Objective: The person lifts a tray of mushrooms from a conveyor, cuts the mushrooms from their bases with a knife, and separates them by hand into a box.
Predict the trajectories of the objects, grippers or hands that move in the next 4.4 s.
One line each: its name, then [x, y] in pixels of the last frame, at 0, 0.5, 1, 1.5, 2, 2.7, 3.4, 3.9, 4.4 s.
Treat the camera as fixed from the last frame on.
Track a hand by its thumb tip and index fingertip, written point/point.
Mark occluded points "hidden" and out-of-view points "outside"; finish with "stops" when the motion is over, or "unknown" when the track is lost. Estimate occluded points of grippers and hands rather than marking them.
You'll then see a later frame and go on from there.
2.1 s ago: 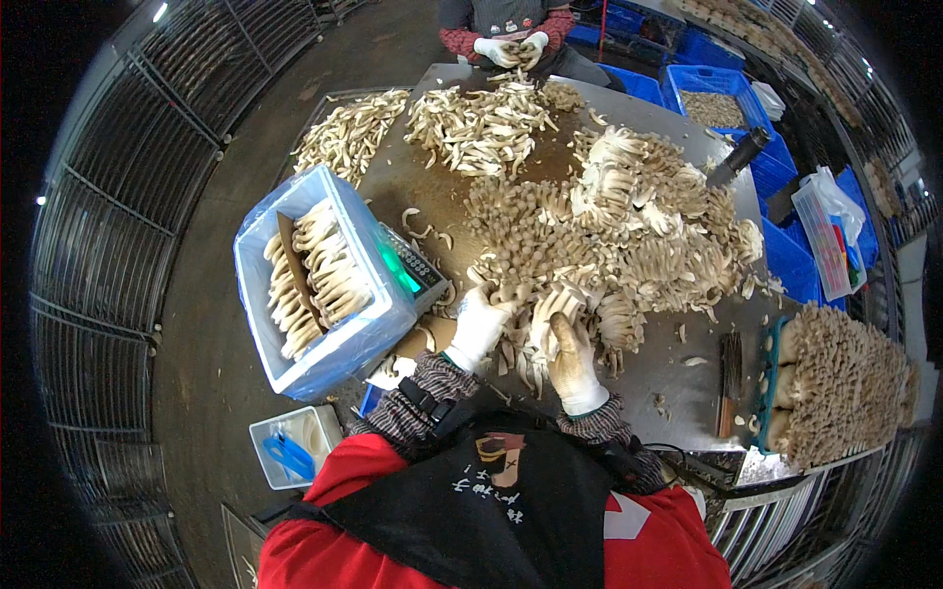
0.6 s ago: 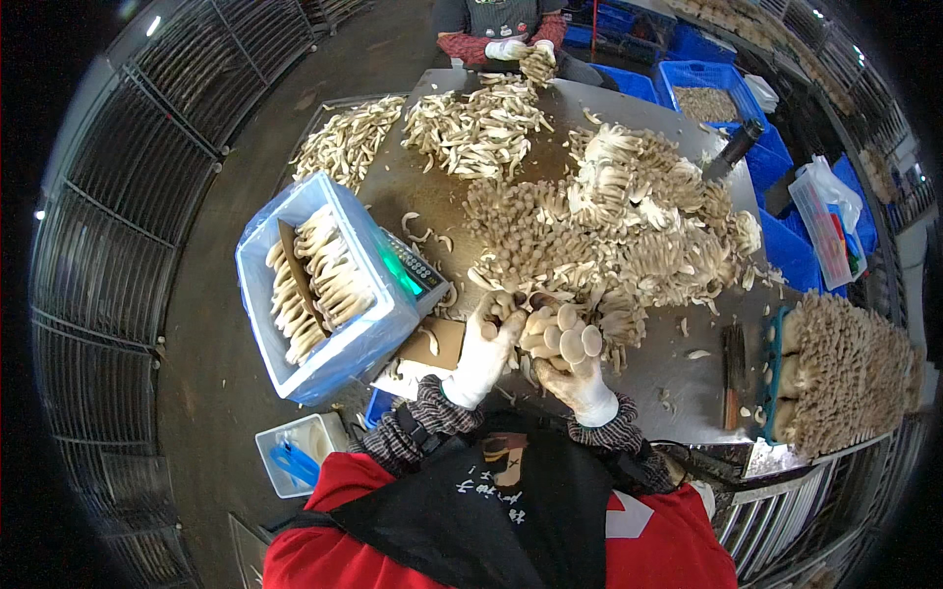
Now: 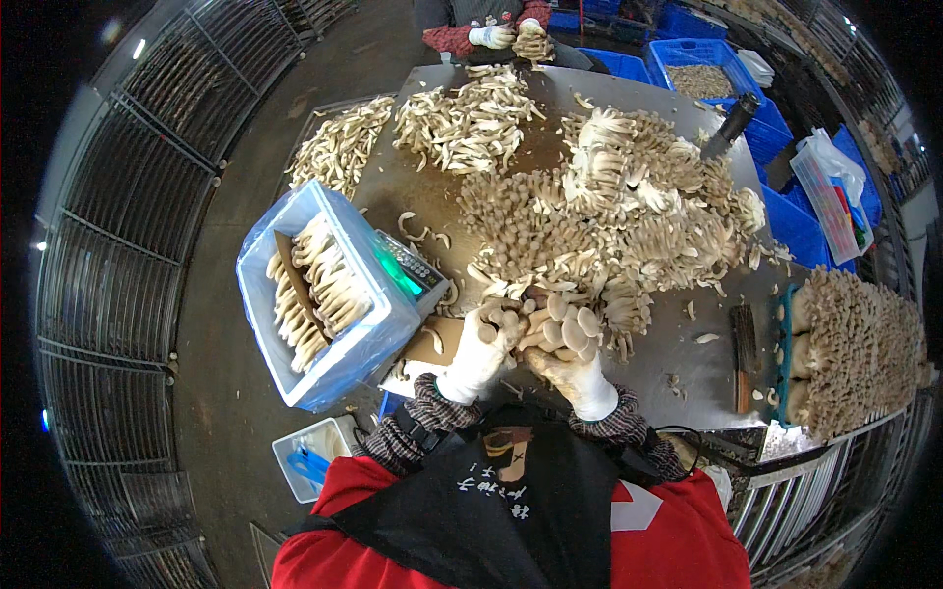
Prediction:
bunch of large-capped oyster mushrooms: [561, 328] [588, 302] [534, 349] [510, 306] [523, 314] [463, 325] [299, 343] hidden hidden
single thick-stemmed oyster mushroom: hidden hidden hidden [569, 338] [572, 346] [549, 341] hidden hidden hidden
left hand: [525, 317]/[524, 308] [527, 324]/[492, 263] [542, 364]/[525, 308] [529, 337]/[514, 285] [535, 346]/[528, 296] [475, 342]/[464, 308] [308, 348]/[296, 327] [381, 333]/[376, 314] [536, 341]/[531, 309]
right hand: [525, 356]/[538, 303] [564, 314]/[580, 285] [522, 357]/[561, 306] [554, 339]/[564, 320] [558, 330]/[563, 312] [563, 308]/[548, 310] [560, 327]/[555, 322] [568, 317]/[580, 304] [622, 309]/[631, 300]

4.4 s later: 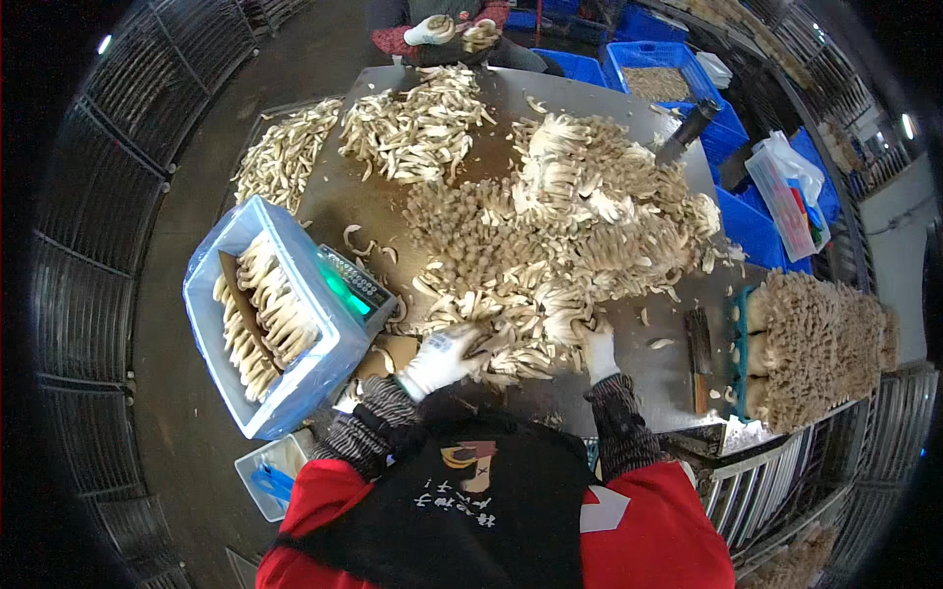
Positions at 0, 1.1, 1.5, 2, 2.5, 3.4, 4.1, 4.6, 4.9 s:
bunch of small oyster mushrooms: hidden [461, 315] [480, 318] [481, 326] [459, 325] [480, 328] [483, 336] [509, 342] [511, 336]
left hand: [488, 359]/[480, 326] [452, 327]/[449, 292] [462, 332]/[438, 299] [474, 336]/[455, 304] [462, 329]/[455, 302] [479, 340]/[464, 308] [491, 361]/[481, 310] [491, 360]/[485, 348] [496, 356]/[486, 326]
right hand: [573, 319]/[581, 309] [478, 346]/[484, 314] [478, 349]/[484, 331] [489, 340]/[498, 323] [500, 338]/[508, 315] [495, 340]/[498, 317] [495, 338]/[494, 315] [520, 322]/[506, 315] [520, 325]/[509, 312]

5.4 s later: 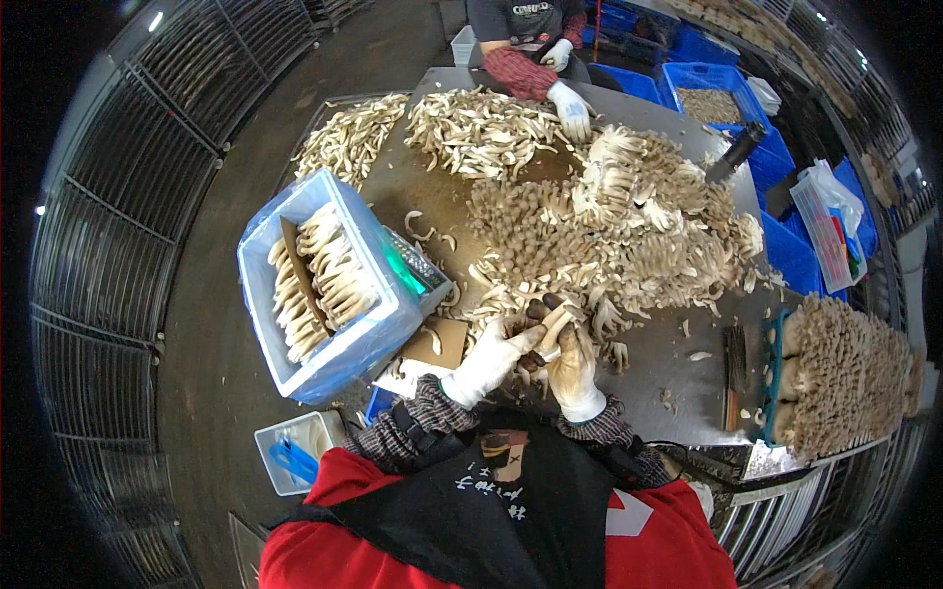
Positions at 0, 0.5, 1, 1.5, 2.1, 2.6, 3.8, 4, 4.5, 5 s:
bunch of small oyster mushrooms: [556, 327] [567, 321] [565, 323] [523, 338] [366, 307] [284, 275] hidden hidden hidden hidden
handful of loose mushroom pieces: hidden hidden hidden hidden hidden hidden [619, 313] [618, 302] [569, 325] [550, 341]
left hand: [540, 330]/[545, 319] [546, 339]/[546, 325] [533, 344]/[532, 292] [534, 365]/[530, 314] [382, 316]/[359, 281] [270, 274]/[272, 259] [396, 301]/[395, 270] [493, 328]/[493, 299] [556, 335]/[553, 305] [551, 325]/[554, 320]
right hand: [558, 324]/[548, 313] [585, 319]/[576, 293] [569, 325]/[553, 302] [529, 350]/[550, 315] [589, 338]/[613, 322] [607, 351]/[638, 333] [602, 316]/[629, 305] [598, 305]/[622, 294] [576, 326]/[563, 316] [573, 322]/[563, 327]

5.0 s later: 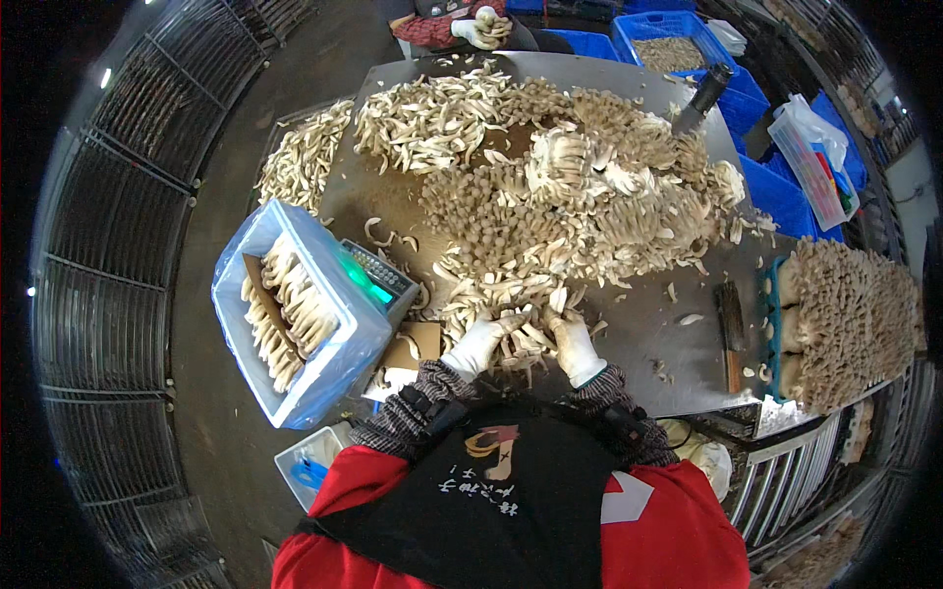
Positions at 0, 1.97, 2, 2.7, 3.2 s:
handful of loose mushroom pieces: [525, 330] [539, 317] [536, 319] hidden hidden
left hand: [521, 315]/[525, 307] [558, 330]/[536, 313] [554, 328]/[534, 312] [391, 412]/[377, 410] [465, 356]/[494, 353]
right hand: [546, 306]/[537, 312] [563, 307]/[556, 298] [559, 308]/[556, 296] [564, 281]/[566, 268] [591, 280]/[596, 259]

